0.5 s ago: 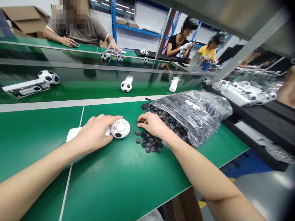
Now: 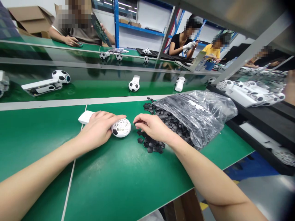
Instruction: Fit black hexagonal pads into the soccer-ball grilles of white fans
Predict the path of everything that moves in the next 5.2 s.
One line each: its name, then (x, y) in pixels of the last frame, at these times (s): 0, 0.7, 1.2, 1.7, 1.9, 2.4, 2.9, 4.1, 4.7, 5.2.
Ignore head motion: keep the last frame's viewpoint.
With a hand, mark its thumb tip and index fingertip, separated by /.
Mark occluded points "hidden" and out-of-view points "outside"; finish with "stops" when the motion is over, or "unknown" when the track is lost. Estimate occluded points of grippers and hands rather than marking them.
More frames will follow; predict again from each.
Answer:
white soccer-ball fan: (115, 126) (115, 125) (113, 124) (119, 124) (121, 124) (119, 122) (118, 122) (119, 121) (117, 120) (122, 126)
black plastic pad: (135, 124) (126, 131) (124, 133) (121, 136) (117, 138) (114, 134) (114, 133) hidden hidden hidden
black plastic pad: hidden hidden hidden hidden (132, 123) (137, 152) (137, 152) (137, 152) (133, 140) (129, 129)
left hand: (110, 128)/(124, 118) (127, 135)/(124, 118) (125, 137)/(125, 120) (125, 141)/(130, 122) (121, 141)/(131, 125) (119, 138)/(128, 123) (122, 137)/(127, 123) (123, 138)/(129, 127) (120, 138)/(124, 121) (112, 142)/(126, 125)
right hand: (136, 124)/(133, 126) (127, 132)/(131, 132) (126, 132)/(131, 130) (137, 129)/(135, 129) (135, 126)/(131, 125) (139, 136)/(139, 137) (141, 144)/(140, 147) (126, 138)/(132, 133) (139, 156)/(137, 153) (130, 131)/(126, 129)

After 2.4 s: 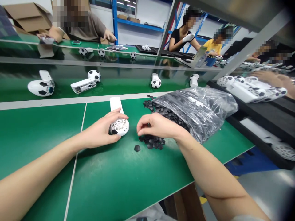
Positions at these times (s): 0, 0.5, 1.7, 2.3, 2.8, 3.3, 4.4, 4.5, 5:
white soccer-ball fan: (118, 120) (118, 119) (119, 118) (118, 118) (122, 123) (123, 125) (105, 104) (93, 88) (93, 82)
black plastic pad: (137, 148) (137, 148) (137, 148) (133, 136) (129, 126) (128, 129) hidden hidden hidden
left hand: (120, 136)/(128, 120) (122, 134)/(127, 120) (123, 135)/(129, 124) (120, 135)/(124, 118) (113, 139)/(126, 123) (120, 141)/(126, 123) (100, 115)/(100, 103) (91, 101)/(88, 91) (112, 89)/(119, 76)
right hand: (139, 133)/(139, 134) (141, 141)/(140, 144) (126, 135)/(132, 130) (139, 152)/(138, 149) (130, 128)/(126, 127) (130, 127)/(128, 130) (153, 115)/(155, 114) (157, 116)/(156, 115) (153, 114)/(152, 117)

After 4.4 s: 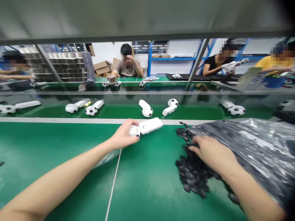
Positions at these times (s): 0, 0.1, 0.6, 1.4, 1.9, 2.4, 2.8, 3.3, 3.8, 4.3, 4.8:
white soccer-ball fan: (143, 128) (135, 115) (133, 108) stops
white soccer-ball fan: (146, 109) (146, 109) (146, 109) (158, 106) (152, 145) (151, 151) (153, 151) (153, 150) (150, 146) (151, 147) (153, 149)
black plastic pad: hidden hidden hidden hidden (170, 144) (162, 152) (156, 159) (154, 157) (148, 152) hidden hidden
black plastic pad: hidden hidden hidden hidden hidden hidden hidden hidden (170, 148) (161, 157) hidden
left hand: (138, 138)/(139, 127) (132, 124)/(131, 116) (146, 114)/(154, 103) (166, 103)/(161, 100) (158, 153)/(156, 135) (161, 167)/(162, 142) (161, 166)/(160, 143) (152, 157)/(156, 142) (145, 151)/(158, 139) (162, 161)/(159, 142) (163, 167)/(162, 149)
right hand: (190, 146)/(192, 145) (194, 148)/(193, 147) (189, 145)/(188, 149) (183, 142)/(177, 140) (172, 145)/(171, 145) (158, 160)/(161, 161) (158, 162)/(161, 146) (181, 146)/(183, 145) (172, 150)/(170, 150) (161, 157)/(165, 153) (179, 143)/(180, 140)

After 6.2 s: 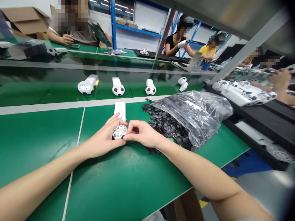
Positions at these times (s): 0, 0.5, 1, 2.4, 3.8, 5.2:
white soccer-ball fan: (120, 123) (123, 125) (125, 127) (126, 125) (132, 87) (129, 86)
white soccer-ball fan with light: (88, 85) (88, 85) (88, 85) (88, 85) (88, 85) (117, 129)
left hand: (125, 139)/(128, 128) (126, 143)/(129, 129) (118, 140)/(127, 127) (125, 137)/(125, 127) (135, 95)/(135, 87) (125, 137)/(126, 116)
right hand: (121, 139)/(130, 136) (149, 122)/(149, 122) (151, 117)/(148, 118) (126, 134)/(127, 134) (156, 125)/(152, 124) (134, 124)/(134, 125)

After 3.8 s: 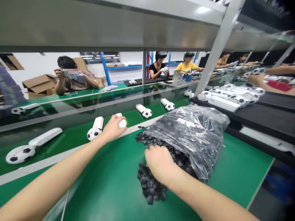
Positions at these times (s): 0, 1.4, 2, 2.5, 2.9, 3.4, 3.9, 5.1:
white soccer-ball fan: (121, 121) (136, 132) stops
white soccer-ball fan with light: (95, 128) (106, 180) (105, 178) (104, 180) (103, 179) (103, 183) (102, 181) (107, 174)
black plastic pad: hidden (124, 166) (116, 178) (117, 177) (118, 178) (112, 184) (108, 184) hidden
left hand: (126, 128)/(125, 120) (119, 185)/(119, 155) (122, 183)/(119, 158) (119, 180)/(117, 156) (119, 181)/(118, 156) (107, 181)/(121, 160) (123, 188)/(120, 165) (116, 193)/(123, 166)
right hand: (152, 158)/(148, 157) (126, 165)/(125, 167) (118, 181)/(124, 168) (131, 128)/(137, 125) (139, 155)/(136, 158) (126, 171)/(123, 173) (121, 184)/(121, 178) (132, 159)/(127, 159)

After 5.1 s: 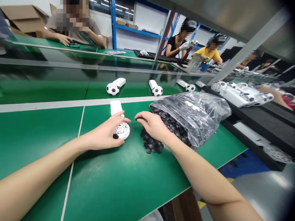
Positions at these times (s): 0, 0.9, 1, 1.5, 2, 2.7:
white soccer-ball fan with light: (120, 123) (119, 122) (120, 121) (121, 120) (122, 122) (128, 124)
left hand: (122, 140)/(130, 124) (127, 136)/(130, 129) (127, 137)/(129, 129) (127, 137)/(129, 128) (128, 139)/(127, 123) (123, 137)/(130, 125)
right hand: (138, 120)/(134, 120) (125, 134)/(131, 133) (125, 134)/(131, 133) (124, 132)/(131, 131) (140, 122)/(140, 120) (131, 129)/(128, 127)

